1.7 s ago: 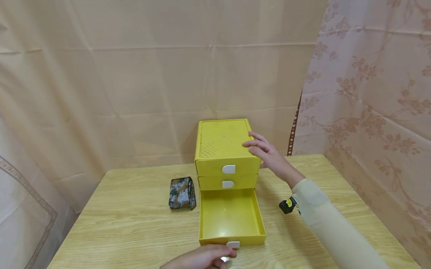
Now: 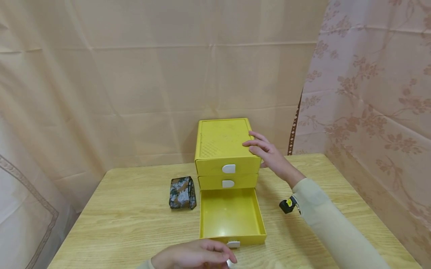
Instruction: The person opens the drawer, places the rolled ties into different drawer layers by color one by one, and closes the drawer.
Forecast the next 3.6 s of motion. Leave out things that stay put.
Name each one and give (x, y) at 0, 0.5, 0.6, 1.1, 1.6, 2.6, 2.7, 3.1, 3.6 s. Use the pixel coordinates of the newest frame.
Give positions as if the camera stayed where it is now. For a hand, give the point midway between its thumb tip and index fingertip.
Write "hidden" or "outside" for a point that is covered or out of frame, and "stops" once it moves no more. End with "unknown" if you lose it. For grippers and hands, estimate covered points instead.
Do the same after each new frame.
left hand: (231, 259) (222, 244) (220, 240) (203, 207) (191, 185) (176, 179) (176, 179) (176, 182) (179, 182)

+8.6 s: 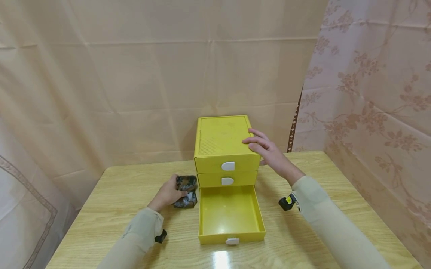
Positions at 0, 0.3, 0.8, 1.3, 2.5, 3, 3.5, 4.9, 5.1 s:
folded camouflage-patterned tie: (186, 191) (185, 191) (185, 191) (186, 189) (182, 187) (187, 190) (195, 192) (220, 201) (223, 202)
left hand: (183, 182) (182, 182) (182, 181) (184, 179) (183, 178) (188, 181) (196, 184) (222, 192) (225, 193)

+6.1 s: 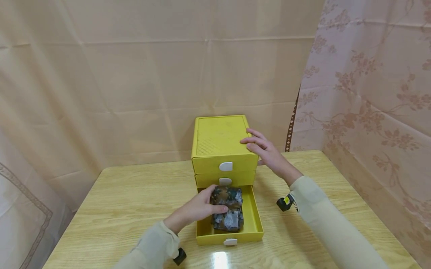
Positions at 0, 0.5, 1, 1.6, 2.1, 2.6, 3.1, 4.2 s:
left hand: (224, 195) (224, 194) (225, 196) (222, 197) (224, 197) (224, 198) (225, 201) (250, 230)

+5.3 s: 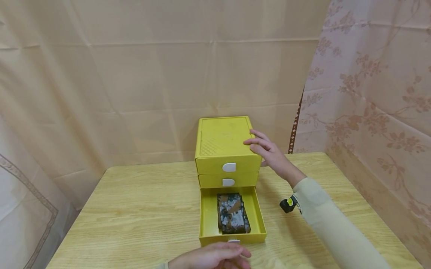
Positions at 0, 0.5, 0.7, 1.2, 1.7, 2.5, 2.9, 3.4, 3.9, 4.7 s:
yellow plastic drawer with white handle: (232, 216) (232, 216) (232, 216) (232, 215) (232, 215) (233, 212) (232, 209) (229, 205) (229, 202) (229, 199)
left hand: (243, 252) (240, 251) (238, 250) (238, 247) (239, 248) (240, 241) (239, 233) (236, 222) (235, 217) (235, 211)

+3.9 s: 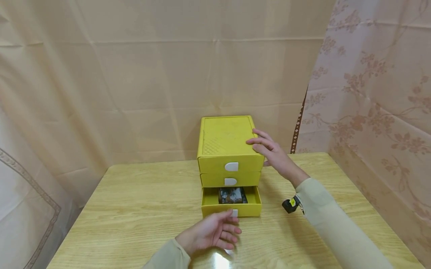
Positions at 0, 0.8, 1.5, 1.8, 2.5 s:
yellow plastic drawer with white handle: (231, 202) (231, 199) (230, 195) stops
left hand: (237, 217) (237, 211) (236, 201) (236, 198) (236, 197)

